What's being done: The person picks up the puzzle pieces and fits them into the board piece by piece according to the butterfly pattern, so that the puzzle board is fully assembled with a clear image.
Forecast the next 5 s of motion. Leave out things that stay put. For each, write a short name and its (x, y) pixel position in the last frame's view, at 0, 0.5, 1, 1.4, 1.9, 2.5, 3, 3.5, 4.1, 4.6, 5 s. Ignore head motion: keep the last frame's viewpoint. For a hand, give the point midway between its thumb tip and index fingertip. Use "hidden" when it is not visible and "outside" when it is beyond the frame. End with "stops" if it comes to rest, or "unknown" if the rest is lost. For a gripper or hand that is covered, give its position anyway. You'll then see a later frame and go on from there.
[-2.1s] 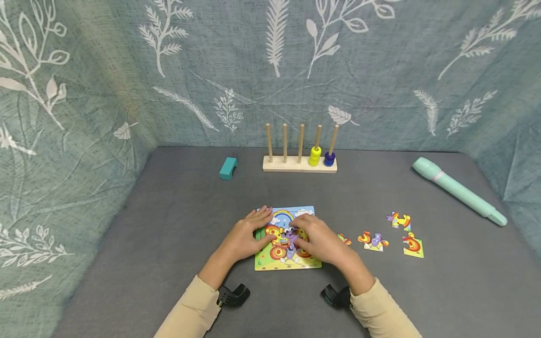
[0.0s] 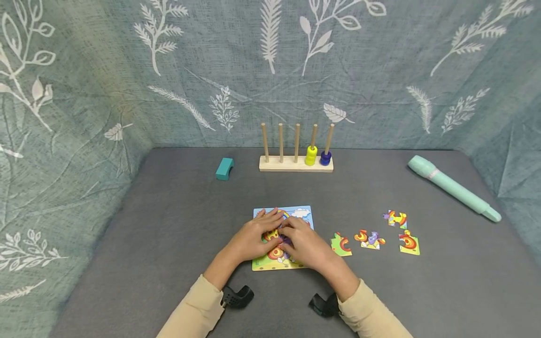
yellow spotted wing puzzle piece: (396, 219) (396, 219) (396, 219) (396, 219) (396, 217) (396, 217) (391, 215) (361, 212) (315, 229) (301, 231) (301, 231)
right hand: (267, 236) (283, 222) (357, 198) (387, 205) (386, 215) (385, 216) (381, 214) (351, 212) (306, 227) (290, 232) (289, 232)

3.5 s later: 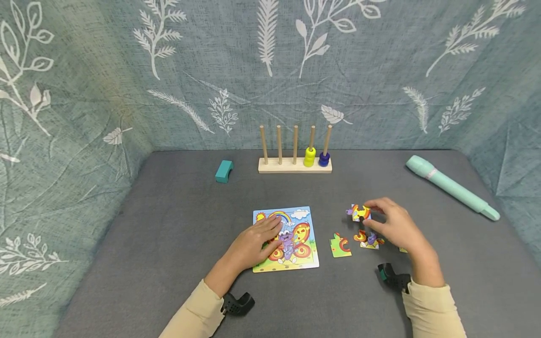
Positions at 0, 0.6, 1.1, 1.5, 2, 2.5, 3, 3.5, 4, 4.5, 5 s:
yellow spotted wing puzzle piece: (360, 212) (314, 230) (300, 232) (300, 232) (299, 234) (297, 233) (297, 233) (301, 228) stops
green grass corner puzzle piece: (340, 247) (340, 247) (340, 247) (340, 247) (340, 247) (340, 247) (340, 247) (340, 247) (340, 241) (339, 240) (332, 237)
right hand: (350, 213) (305, 228) (289, 233) (289, 234) (283, 235) (283, 235) (284, 237) (306, 226) (328, 242) (328, 242) (321, 240)

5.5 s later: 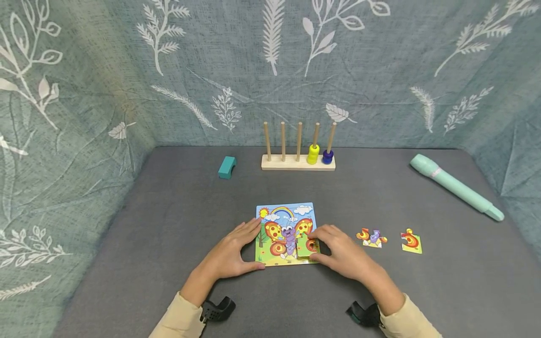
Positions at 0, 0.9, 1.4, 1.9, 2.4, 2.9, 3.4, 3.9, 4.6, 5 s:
green grass corner puzzle piece: (307, 246) (266, 251) stops
right hand: (296, 245) (260, 247) (259, 249) (259, 247) (260, 245) (275, 238) (324, 230) (357, 234) stops

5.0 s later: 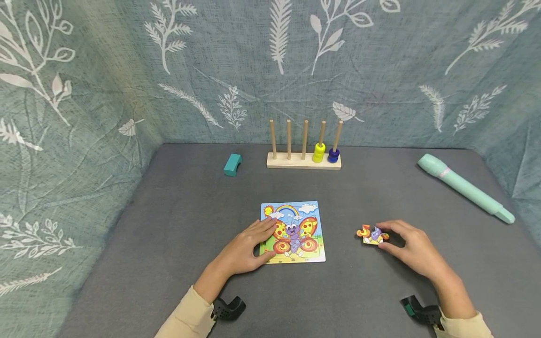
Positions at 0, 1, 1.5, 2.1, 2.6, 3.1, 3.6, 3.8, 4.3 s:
purple butterfly body puzzle piece: (372, 235) (318, 241) (294, 244) stops
right hand: (362, 234) (311, 236) (289, 242) (284, 244) (284, 243) (284, 243) (284, 243) (284, 243) (299, 234)

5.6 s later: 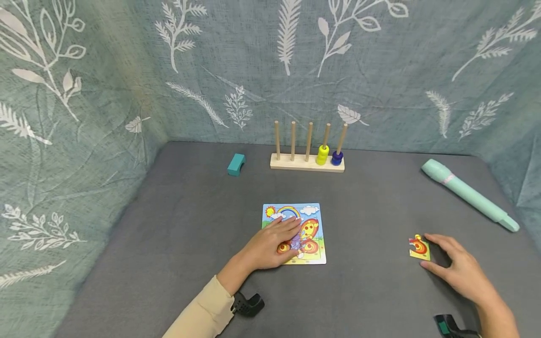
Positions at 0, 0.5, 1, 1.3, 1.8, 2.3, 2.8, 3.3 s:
orange swirl corner puzzle piece: (419, 248) (420, 247) (418, 244) (402, 244) (355, 247) (314, 248) stops
right hand: (404, 246) (405, 247) (403, 244) (387, 243) (342, 246) (304, 246) stops

